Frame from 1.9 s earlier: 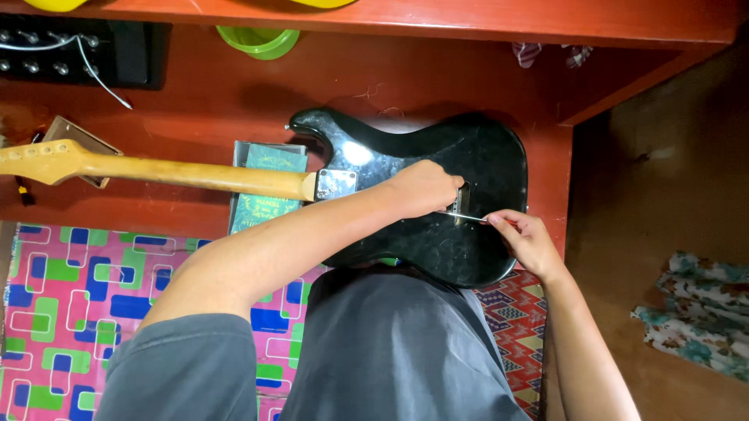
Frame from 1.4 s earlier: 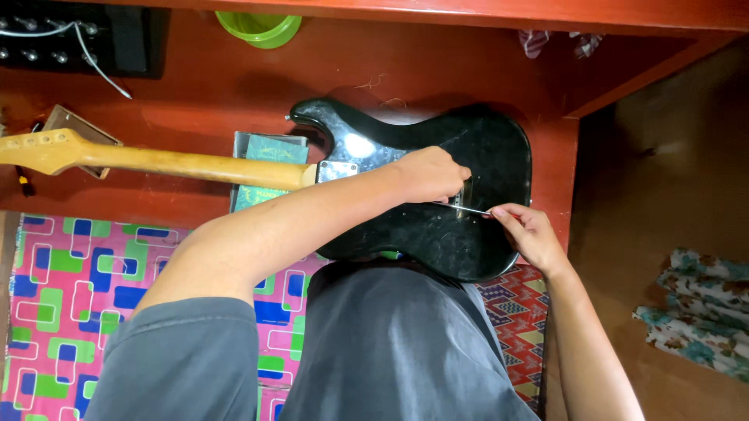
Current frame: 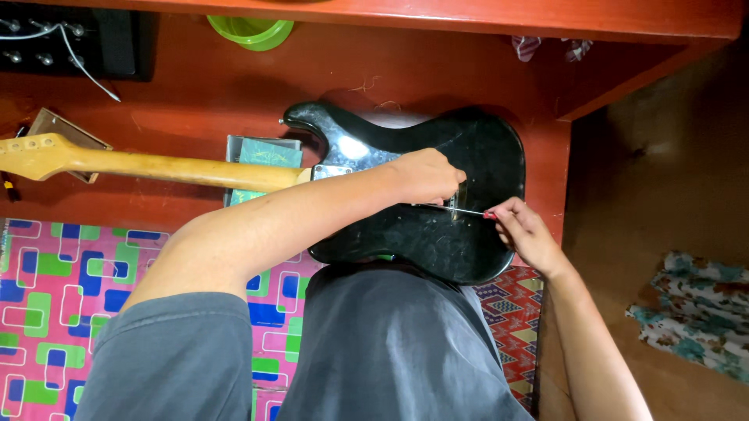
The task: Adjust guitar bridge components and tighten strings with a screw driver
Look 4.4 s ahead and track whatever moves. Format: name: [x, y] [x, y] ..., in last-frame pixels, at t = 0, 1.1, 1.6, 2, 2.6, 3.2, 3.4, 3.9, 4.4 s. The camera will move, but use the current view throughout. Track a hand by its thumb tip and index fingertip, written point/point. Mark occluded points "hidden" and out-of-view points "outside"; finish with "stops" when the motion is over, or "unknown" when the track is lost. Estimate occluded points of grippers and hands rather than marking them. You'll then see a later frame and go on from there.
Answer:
red-handled screwdriver: [480, 213] [480, 213] [495, 223] [475, 186] [466, 185] stops
left hand: [439, 201]/[433, 194] [439, 202]/[434, 196] [444, 194]/[438, 201] [436, 207]/[437, 203] [433, 200]/[435, 207] [440, 195]/[443, 197] [444, 195]/[445, 199] [446, 204]/[451, 212] [447, 203]/[451, 208]
right hand: [500, 209]/[493, 214] [492, 216]/[493, 215] [515, 219]/[506, 228] [502, 182]/[486, 187] [490, 175]/[477, 186] [496, 171]/[483, 185] [497, 170]/[485, 185] [489, 169]/[485, 189] [491, 167]/[485, 191]

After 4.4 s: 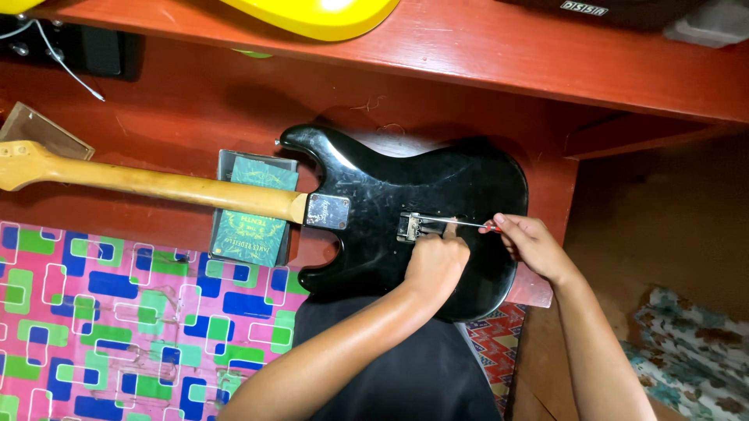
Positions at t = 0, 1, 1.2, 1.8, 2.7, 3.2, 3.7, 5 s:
red-handled screwdriver: [473, 225] [476, 223] [476, 224] [474, 225] [485, 297] [478, 268] [477, 255] [474, 258]
left hand: [449, 246]/[453, 250] [446, 248]/[452, 256] [445, 249]/[451, 258] [444, 241]/[446, 255] [445, 244]/[430, 242] [456, 229]/[444, 241] [437, 236]/[438, 230] [439, 238]/[440, 232]
right hand: [498, 214]/[489, 237] [496, 225]/[494, 227] [494, 222]/[491, 229] [496, 224]/[493, 232] [512, 306]/[506, 304] [489, 273]/[487, 272] [491, 262]/[493, 252] [491, 257]/[486, 261]

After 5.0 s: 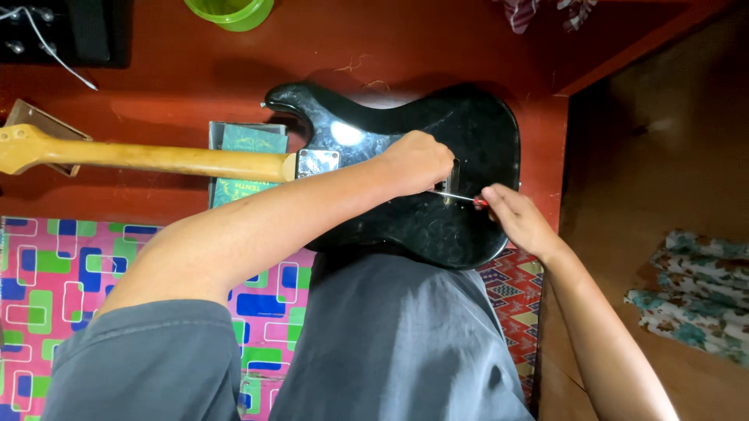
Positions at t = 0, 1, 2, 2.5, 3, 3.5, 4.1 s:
red-handled screwdriver: [466, 199] [473, 170] [462, 169] stops
right hand: [483, 194]/[479, 201] [502, 168]/[492, 173] [485, 165]/[479, 176] [486, 160]/[482, 178] stops

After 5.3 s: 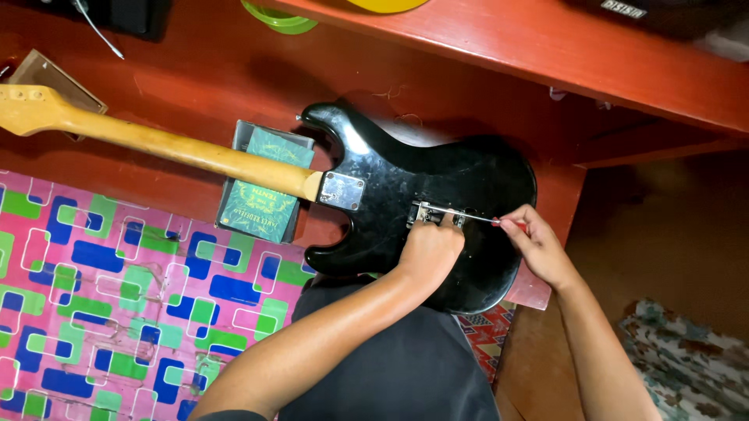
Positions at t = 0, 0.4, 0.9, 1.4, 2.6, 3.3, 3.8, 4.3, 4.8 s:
red-handled screwdriver: [481, 219] [477, 221] [493, 272] [482, 254] [474, 254] [482, 246] stops
left hand: [444, 232]/[447, 239] [444, 230]/[447, 236] [455, 218]/[448, 230] [459, 211]/[455, 220] [452, 212]/[451, 217] [459, 212]/[452, 220] [462, 209]/[452, 221] [458, 210]/[451, 220] [456, 209]/[451, 219]
right hand: [505, 223]/[502, 226] [498, 222]/[495, 238] [513, 276]/[502, 269] [491, 255]/[481, 248] [491, 252]/[477, 261] [495, 249]/[493, 242] [491, 249]/[491, 241] [495, 249]/[492, 248] [493, 244]/[491, 240]

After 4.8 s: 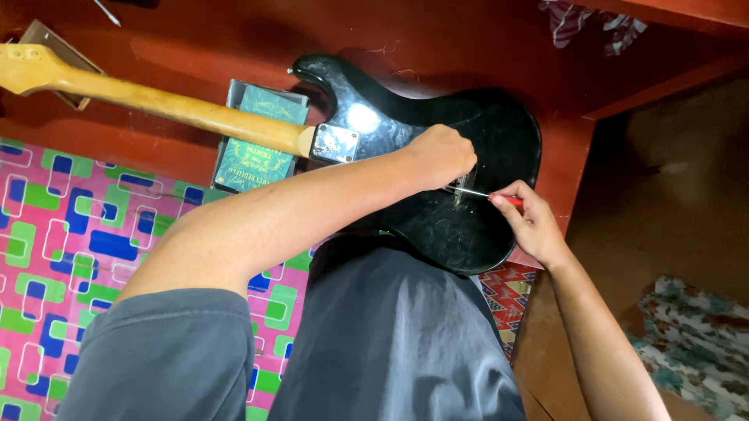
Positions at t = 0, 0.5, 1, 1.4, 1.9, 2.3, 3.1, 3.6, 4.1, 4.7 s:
red-handled screwdriver: [486, 195] [540, 208] [504, 172] [459, 170] [242, 47] [199, 39] [175, 41] stops
black electric guitar: [378, 146] [378, 146] [378, 146] [378, 146] [378, 146] [378, 146] [378, 146] [378, 146] [371, 155] [392, 160]
stack of books with teal cover: [260, 143] [260, 143] [260, 143] [260, 143] [260, 143] [260, 143] [260, 143] [260, 143] [262, 150] [218, 134]
left hand: [454, 162]/[449, 171] [447, 187]/[449, 181] [396, 172]/[408, 161] [406, 167]/[411, 147] [210, 77]/[223, 66] [173, 46]/[181, 53] [210, 132]/[215, 101] [129, 126]/[116, 89] [295, 216]/[185, 125] [225, 169]/[160, 120]
right hand: [495, 198]/[494, 195] [563, 219]/[554, 239] [531, 191]/[516, 198] [475, 188]/[466, 191] [247, 178]/[254, 164] [296, 211]/[277, 172] [298, 210]/[296, 195] [227, 180]/[239, 157] [277, 149]/[259, 98] [299, 156]/[285, 119]

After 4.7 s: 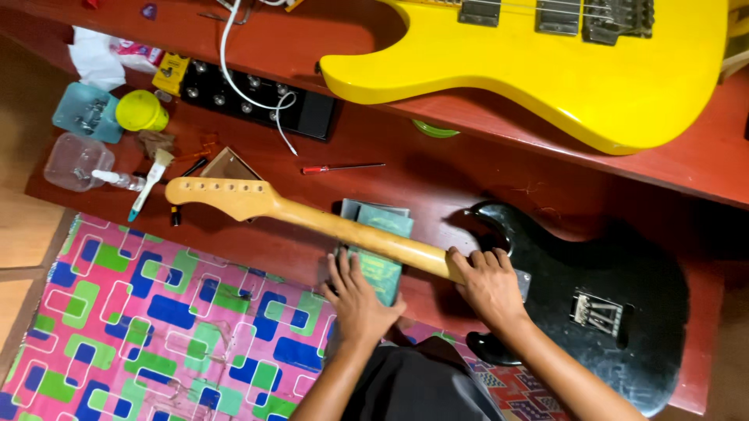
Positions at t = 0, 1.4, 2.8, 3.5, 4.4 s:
stack of books with teal cover: [373, 254] [390, 264] stops
blue plastic container of metal parts: [89, 112] [89, 112] [89, 112] [89, 111] [18, 154]
clear plastic container of screws: [78, 163] [78, 163] [78, 163] [78, 162] [107, 122]
left hand: [399, 298]/[354, 255] [131, 246]/[118, 246] [16, 108]/[18, 95] [49, 102]/[61, 85] outside
right hand: [460, 286]/[455, 255] [183, 268]/[184, 249] [75, 114]/[80, 113] [23, 169]/[34, 158] [60, 143]/[60, 133]

